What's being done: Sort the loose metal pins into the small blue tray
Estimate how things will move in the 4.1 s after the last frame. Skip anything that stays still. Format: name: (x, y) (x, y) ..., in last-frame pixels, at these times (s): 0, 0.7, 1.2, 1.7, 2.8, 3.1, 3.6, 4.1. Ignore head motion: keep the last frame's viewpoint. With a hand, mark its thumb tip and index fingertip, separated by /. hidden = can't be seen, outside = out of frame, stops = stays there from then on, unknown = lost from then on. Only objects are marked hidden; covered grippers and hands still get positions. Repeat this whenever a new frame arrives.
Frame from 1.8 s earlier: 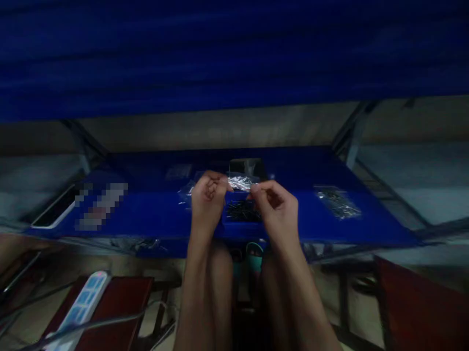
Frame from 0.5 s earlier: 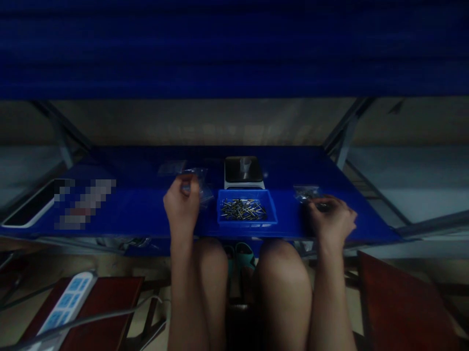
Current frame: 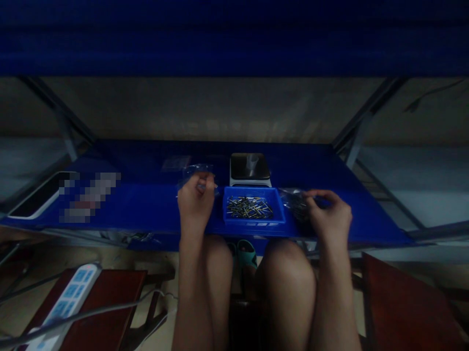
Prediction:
small clear zip bag of metal pins: (297, 193) (249, 180) (243, 182) (248, 193) (246, 189) (246, 186) stops
left hand: (212, 176)/(214, 178) (246, 190)/(243, 195) (236, 178)/(232, 185) (245, 176)/(238, 186) (249, 176)/(241, 192) (243, 181)/(240, 189) (244, 185)/(242, 195) (251, 184)/(243, 197)

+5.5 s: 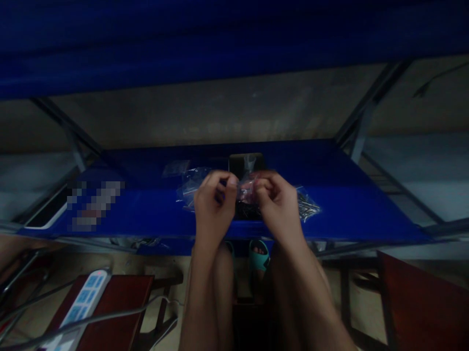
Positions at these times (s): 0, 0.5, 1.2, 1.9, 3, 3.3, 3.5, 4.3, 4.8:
small clear zip bag of metal pins: (247, 189) (247, 190) (237, 187) (234, 182) (201, 186) (195, 186) stops
small clear zip bag of metal pins: (307, 204) (307, 204) (307, 204) (307, 204) (296, 193) (288, 183) (255, 182) (240, 191) (247, 206)
left hand: (235, 178)/(236, 184) (228, 175)/(235, 196) (223, 180)/(223, 183) (219, 177)/(219, 177) (192, 177)/(194, 179) (210, 176)/(210, 177) (248, 190)/(245, 179) (241, 187)/(241, 198) (251, 199)/(247, 213)
right hand: (254, 183)/(252, 180) (259, 174)/(255, 177) (253, 195)/(249, 193) (251, 189)/(246, 191) (308, 182)/(307, 181) (304, 170)/(304, 170) (273, 171)/(276, 165) (252, 179)/(252, 188) (251, 185)/(249, 194)

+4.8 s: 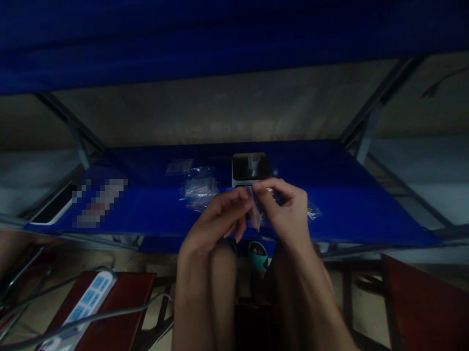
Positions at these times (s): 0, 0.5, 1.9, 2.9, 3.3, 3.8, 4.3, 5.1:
small clear zip bag of metal pins: (254, 206) (239, 196) (235, 198) (256, 192) (239, 189) (239, 192) stops
left hand: (255, 198)/(250, 212) (245, 186)/(237, 197) (230, 183)/(225, 201) (238, 175)/(244, 198) (225, 174)/(222, 190) (225, 178)/(223, 185) (229, 181)/(228, 185) (235, 182)/(237, 184)
right hand: (255, 184)/(252, 194) (239, 194)/(248, 201) (243, 187)/(246, 204) (262, 178)/(263, 178) (250, 184)/(254, 185) (255, 188)/(252, 193) (256, 195)/(252, 192) (248, 205)/(244, 190)

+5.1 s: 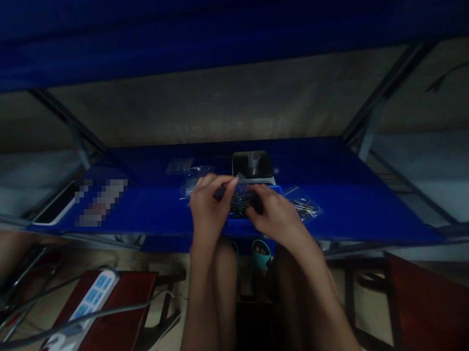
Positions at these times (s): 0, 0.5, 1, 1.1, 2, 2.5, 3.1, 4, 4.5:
small clear zip bag of metal pins: (243, 190) (246, 187) (256, 170) (255, 169) (244, 163) (245, 163) (206, 163) (201, 183) (201, 183)
small clear zip bag of metal pins: (305, 205) (305, 205) (305, 205) (305, 205) (305, 205) (305, 205) (296, 197) (259, 190) (258, 202)
left hand: (235, 180)/(237, 182) (237, 177)/(235, 171) (239, 183)/(239, 189) (238, 182)/(238, 188) (229, 178)/(228, 182) (226, 177)/(225, 182) (200, 180)/(199, 184) (233, 178)/(238, 184) (262, 198)/(254, 206)
right hand: (248, 203)/(245, 189) (252, 188)/(247, 191) (259, 180)/(256, 182) (258, 179)/(255, 181) (253, 183)/(255, 187) (254, 183)/(257, 188) (298, 179)/(298, 178) (269, 182)/(270, 181) (258, 188)/(257, 190)

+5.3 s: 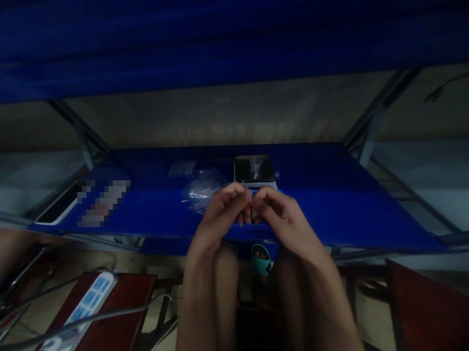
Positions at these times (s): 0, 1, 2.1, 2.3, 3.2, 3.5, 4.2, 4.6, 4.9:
small clear zip bag of metal pins: (251, 204) (253, 202) (261, 198) (265, 194) (253, 195) (262, 197) (260, 189) (262, 188) (270, 175)
left hand: (254, 191)/(249, 204) (253, 196)/(250, 209) (261, 195)/(260, 203) (251, 186)/(253, 195) (239, 185)/(238, 191) (252, 191)/(253, 194) (251, 189)/(253, 189) (255, 188)/(259, 185) (252, 189)/(252, 189)
right hand: (251, 200)/(256, 213) (252, 199)/(254, 207) (260, 193)/(257, 191) (271, 186)/(267, 189) (270, 191)/(265, 190) (279, 193)/(274, 191) (275, 196)/(268, 189) (266, 194)/(262, 194) (274, 184)/(274, 185)

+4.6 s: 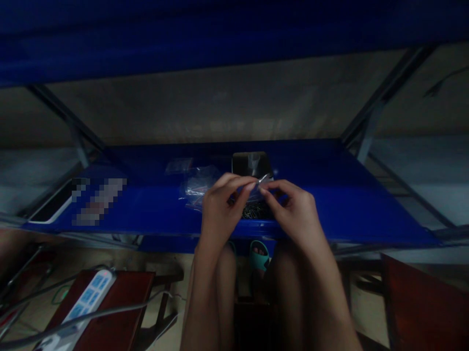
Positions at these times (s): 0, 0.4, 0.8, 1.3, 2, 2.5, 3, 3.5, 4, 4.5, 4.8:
small clear zip bag of metal pins: (260, 184) (268, 171) (260, 165) (258, 164) (252, 178) (252, 175) (253, 167) (250, 169) (247, 165) (244, 166) (243, 167)
left hand: (253, 184)/(257, 181) (251, 186)/(250, 186) (239, 177)/(240, 184) (238, 177)/(236, 184) (242, 180)/(238, 186) (247, 183)/(243, 191) (254, 189)/(248, 191) (256, 189)/(253, 193) (256, 188)/(251, 191) (254, 189)/(250, 191) (251, 190)/(249, 193)
right hand: (265, 190)/(260, 191) (272, 180)/(273, 181) (265, 186)/(264, 192) (266, 185)/(267, 191) (264, 188)/(265, 194) (262, 189)/(264, 194) (255, 193)/(258, 196) (262, 187)/(264, 190) (259, 187)/(262, 191) (258, 187)/(261, 190) (255, 188)/(258, 190)

